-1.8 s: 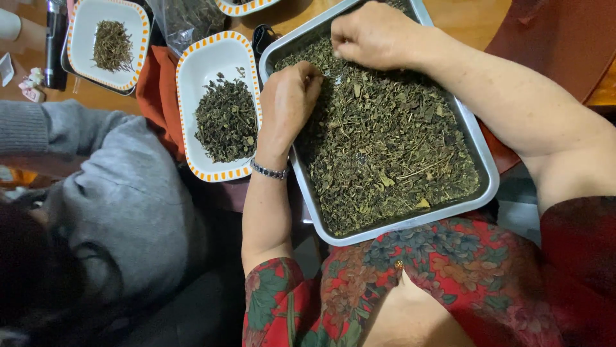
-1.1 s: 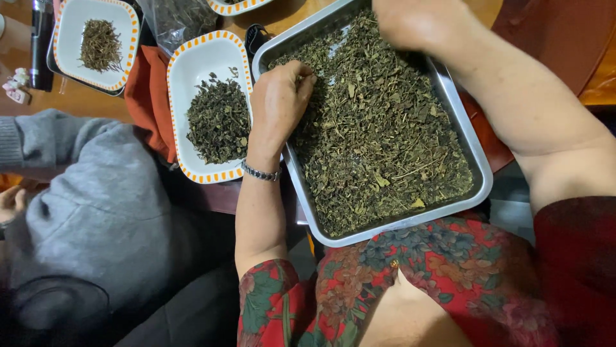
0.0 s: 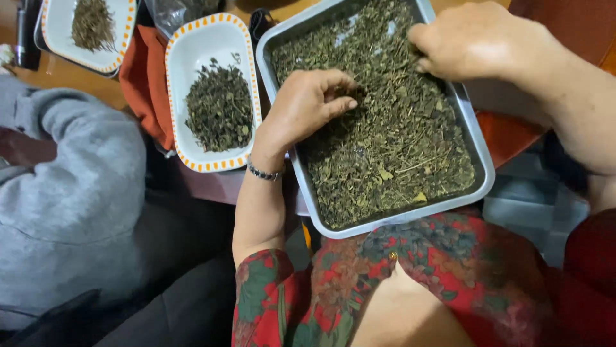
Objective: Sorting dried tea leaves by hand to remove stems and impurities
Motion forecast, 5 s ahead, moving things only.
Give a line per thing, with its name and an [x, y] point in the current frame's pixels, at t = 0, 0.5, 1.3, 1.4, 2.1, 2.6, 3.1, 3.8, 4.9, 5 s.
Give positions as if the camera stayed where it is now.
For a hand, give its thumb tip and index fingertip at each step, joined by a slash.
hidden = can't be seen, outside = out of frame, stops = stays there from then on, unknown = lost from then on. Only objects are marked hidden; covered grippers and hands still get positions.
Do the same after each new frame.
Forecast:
left hand: [355, 105]/[356, 92] [322, 61]/[321, 57] [314, 74]/[314, 69] [314, 76]/[313, 71] [304, 77]/[303, 76] [324, 89]/[324, 77] [317, 90]/[316, 87] [319, 85]/[317, 83] [334, 72]/[335, 54] [331, 72]/[331, 61]
right hand: [423, 64]/[432, 55] [350, 79]/[350, 71] [360, 70]/[346, 57] [366, 52]/[356, 44] [345, 89]/[337, 84] [342, 78]/[338, 73] [343, 54]/[349, 55] [354, 31]/[359, 27] [363, 18]/[356, 13] [360, 17]/[351, 14]

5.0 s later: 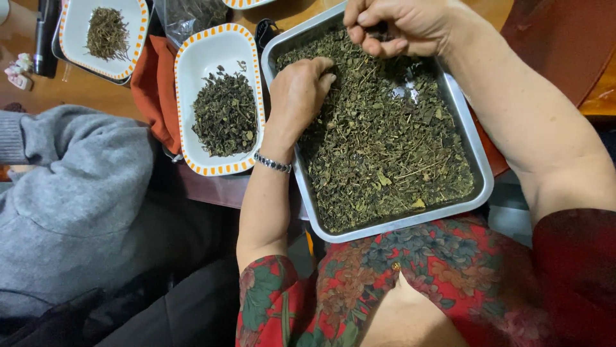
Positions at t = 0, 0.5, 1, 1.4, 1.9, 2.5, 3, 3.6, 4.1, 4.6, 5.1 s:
small bunch of dark dried tea leaves: [381, 30] hidden hidden hidden hidden hidden hidden hidden [372, 48] [274, 45] hidden
left hand: [332, 78]/[331, 67] [327, 58]/[326, 63] [286, 46]/[293, 48] [326, 77]/[331, 72] [330, 82]/[332, 80] [333, 81]/[327, 86] [293, 48]/[300, 50] [319, 69]/[324, 66] [317, 50]/[324, 53] [142, 53]/[171, 41] [144, 47]/[161, 34]
right hand: [358, 25]/[350, 22] [348, 65]/[348, 63] [359, 80]/[358, 81] [350, 63]/[351, 63] [343, 76]/[344, 74] [343, 41]/[352, 49] [346, 54]/[338, 57] [342, 70]/[341, 70] [340, 45]/[353, 51] [251, 35]/[255, 40] [213, 18]/[210, 32]

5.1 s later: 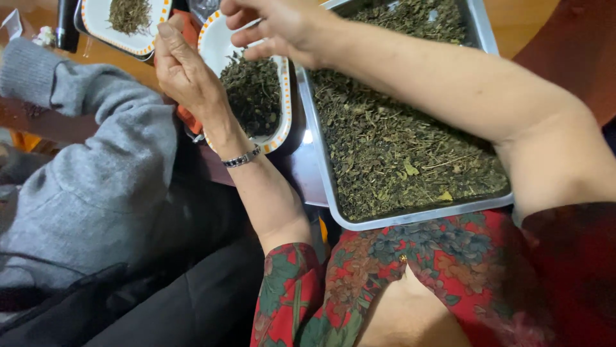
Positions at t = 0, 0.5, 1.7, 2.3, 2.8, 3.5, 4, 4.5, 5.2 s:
left hand: [162, 31]/[179, 17] [300, 32]/[304, 32] [359, 76]/[360, 73] [314, 49]/[318, 40] [314, 46]/[308, 28] [351, 78]/[358, 61] [338, 56]/[342, 41] [334, 64]/[339, 51] [351, 75]/[368, 75]
right hand: [233, 1]/[229, 16] [353, 135]/[335, 127] [390, 32]/[384, 35] [370, 60]/[365, 43] [364, 112]/[369, 88] [376, 54]/[365, 52] [374, 24]/[381, 34] [375, 47]/[370, 46] [401, 81]/[392, 72]

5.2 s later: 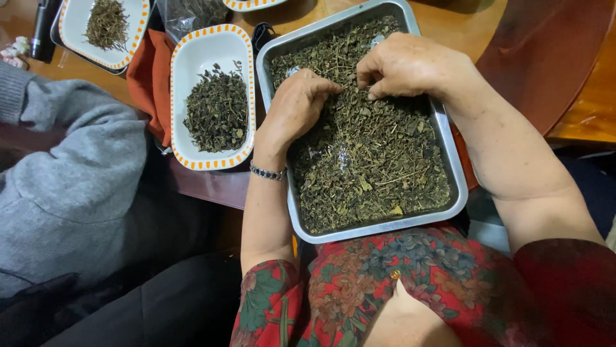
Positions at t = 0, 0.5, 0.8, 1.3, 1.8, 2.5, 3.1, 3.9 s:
left hand: [326, 89]/[341, 90] [327, 91]/[336, 83] [327, 88]/[333, 81] [278, 76]/[279, 71] [321, 93]/[321, 92] [317, 91]/[323, 84] [340, 105]/[343, 93] [330, 100]/[325, 99]
right hand: [371, 96]/[363, 88] [361, 59]/[365, 69] [359, 50]/[362, 61] [367, 30]/[352, 41] [367, 38]/[363, 25] [342, 100]/[343, 94] [342, 58]/[357, 64] [354, 81]/[351, 77]

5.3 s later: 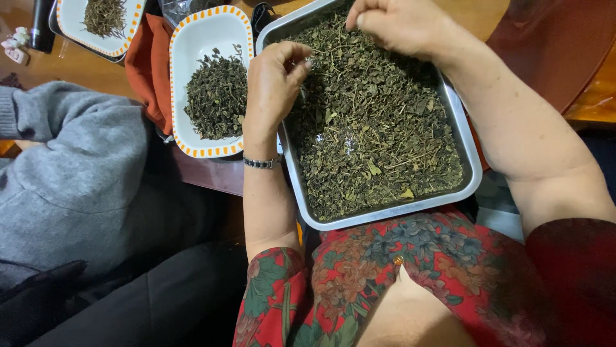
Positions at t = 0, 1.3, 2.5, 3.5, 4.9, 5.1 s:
left hand: [310, 64]/[313, 53] [328, 75]/[330, 71] [320, 44]/[320, 54] [285, 39]/[284, 28] [361, 97]/[356, 89] [359, 96]/[356, 92]
right hand: [362, 27]/[350, 33] [345, 65]/[347, 65] [345, 32]/[355, 34] [347, 83]/[346, 82] [367, 36]/[355, 31] [350, 23]/[350, 37]

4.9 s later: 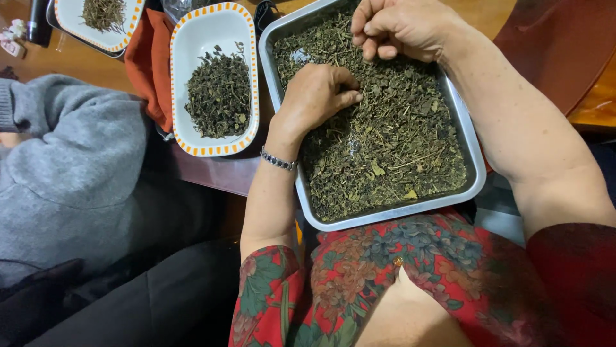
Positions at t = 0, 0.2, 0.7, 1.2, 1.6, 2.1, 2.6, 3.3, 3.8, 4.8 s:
thin dried tea stems: hidden hidden hidden [299, 46] [299, 51] [333, 55] [326, 57] hidden hidden hidden
left hand: [362, 98]/[358, 90] [361, 97]/[358, 93] [352, 89]/[354, 92] [291, 43]/[292, 52] [295, 49]/[294, 45] [334, 74]/[336, 74] [320, 75]/[324, 60] [317, 70]/[318, 58] [331, 171]/[318, 132] [347, 168]/[344, 165]
right hand: [369, 37]/[358, 32] [353, 24]/[352, 38] [369, 32]/[356, 41] [360, 73]/[368, 83] [370, 87]/[373, 93] [366, 48]/[357, 49] [357, 74]/[351, 79] [350, 137]/[359, 140] [393, 120]/[397, 91] [395, 160]/[391, 151]

